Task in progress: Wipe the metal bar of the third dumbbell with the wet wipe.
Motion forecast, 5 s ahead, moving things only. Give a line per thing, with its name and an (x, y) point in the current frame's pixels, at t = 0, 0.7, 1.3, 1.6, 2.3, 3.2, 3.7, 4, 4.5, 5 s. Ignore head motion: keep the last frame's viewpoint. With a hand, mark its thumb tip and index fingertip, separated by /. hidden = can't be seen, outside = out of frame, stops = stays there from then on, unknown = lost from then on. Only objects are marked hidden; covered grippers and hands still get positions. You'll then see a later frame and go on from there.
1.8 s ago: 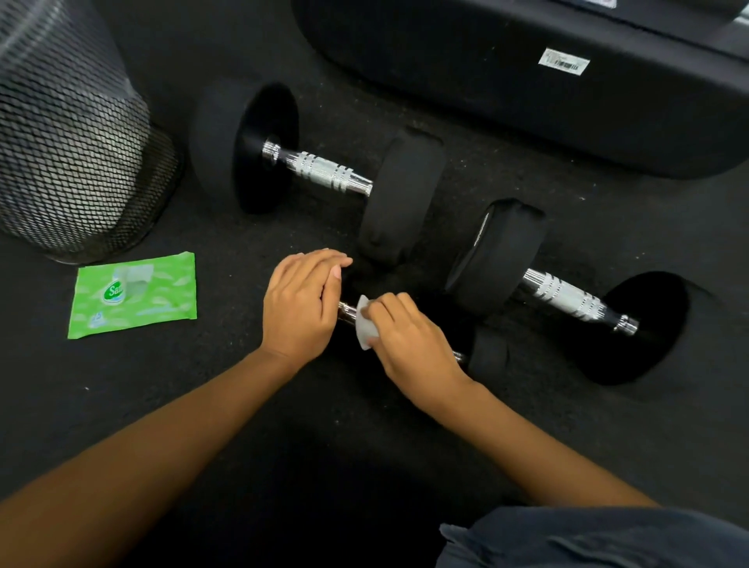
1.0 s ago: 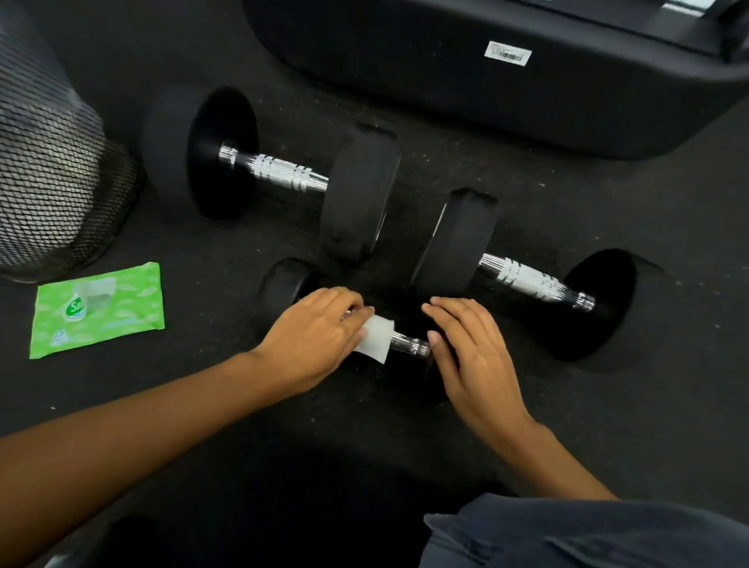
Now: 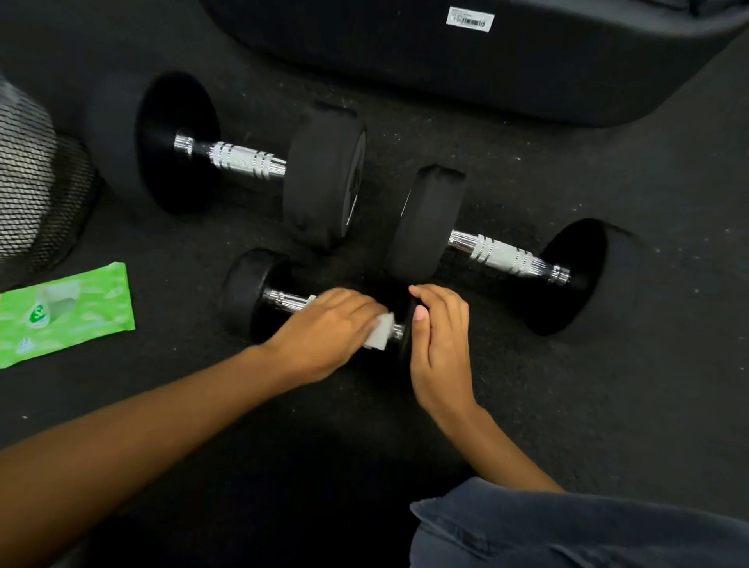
white wet wipe: (378, 330) (389, 323) (385, 330) (393, 330) (393, 338) (383, 330) (392, 335) (381, 333) (363, 324) (382, 323)
left hand: (374, 320)/(376, 313) (387, 306)/(369, 322) (379, 315)/(376, 317) (393, 319)/(389, 320) (388, 335)/(387, 329) (383, 315)/(383, 309) (385, 336)/(387, 323) (366, 329)/(375, 321) (360, 312)/(365, 303) (378, 310)/(373, 313)

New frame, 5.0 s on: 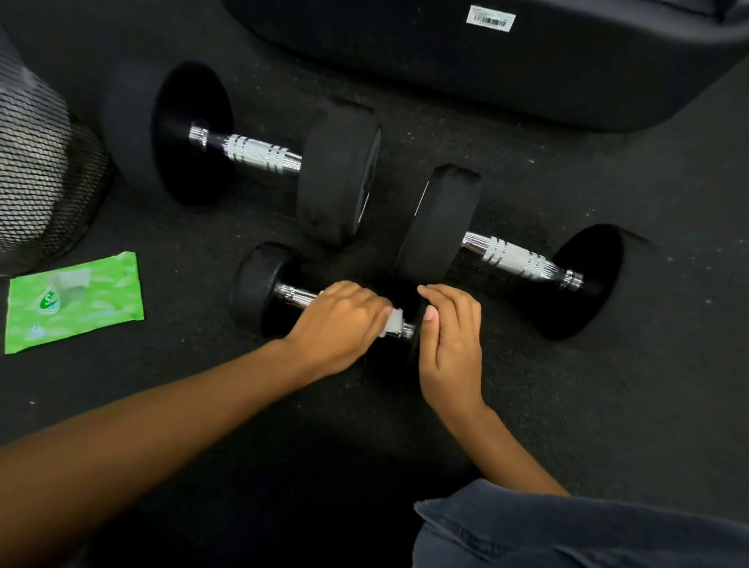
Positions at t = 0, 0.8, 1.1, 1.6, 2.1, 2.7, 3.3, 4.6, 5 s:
white wet wipe: (391, 322) (399, 318) (391, 331) (382, 328) (366, 317) (397, 316) (397, 330) stops
left hand: (388, 308)/(381, 312) (396, 302)/(373, 318) (391, 334)/(395, 313) (371, 331)/(377, 320) (365, 306)/(361, 301) (397, 293)/(382, 299) (395, 317)/(394, 317) (389, 329)/(390, 331) (388, 334)/(396, 319)

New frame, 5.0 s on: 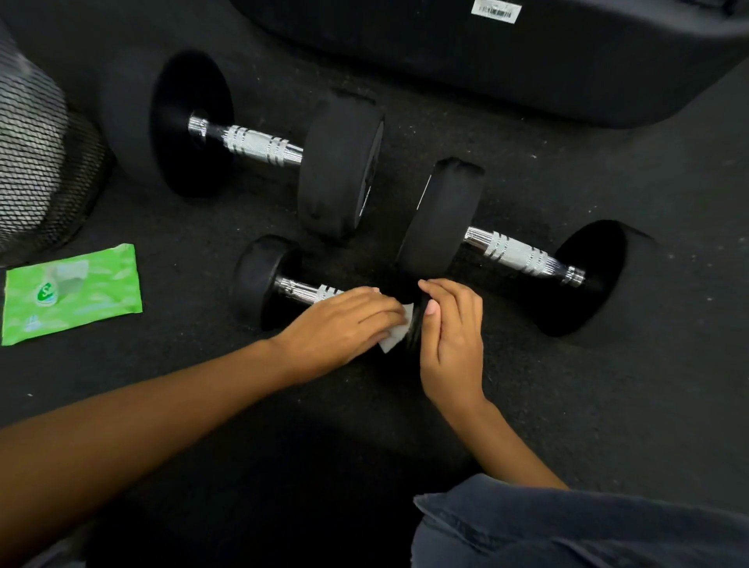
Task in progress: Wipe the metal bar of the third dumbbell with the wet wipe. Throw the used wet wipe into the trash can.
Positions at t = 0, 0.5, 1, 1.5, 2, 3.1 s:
white wet wipe: (397, 329) (404, 324) (402, 324) (398, 326) (371, 303) outside
left hand: (388, 330)/(397, 315) (409, 308)/(399, 316) (401, 314)/(396, 316) (401, 323)/(402, 315) (378, 312)/(387, 277) outside
right hand: (436, 298)/(424, 281) (436, 298)/(424, 281) (436, 299)/(425, 281) (435, 298)/(423, 281) (422, 294)/(415, 274) outside

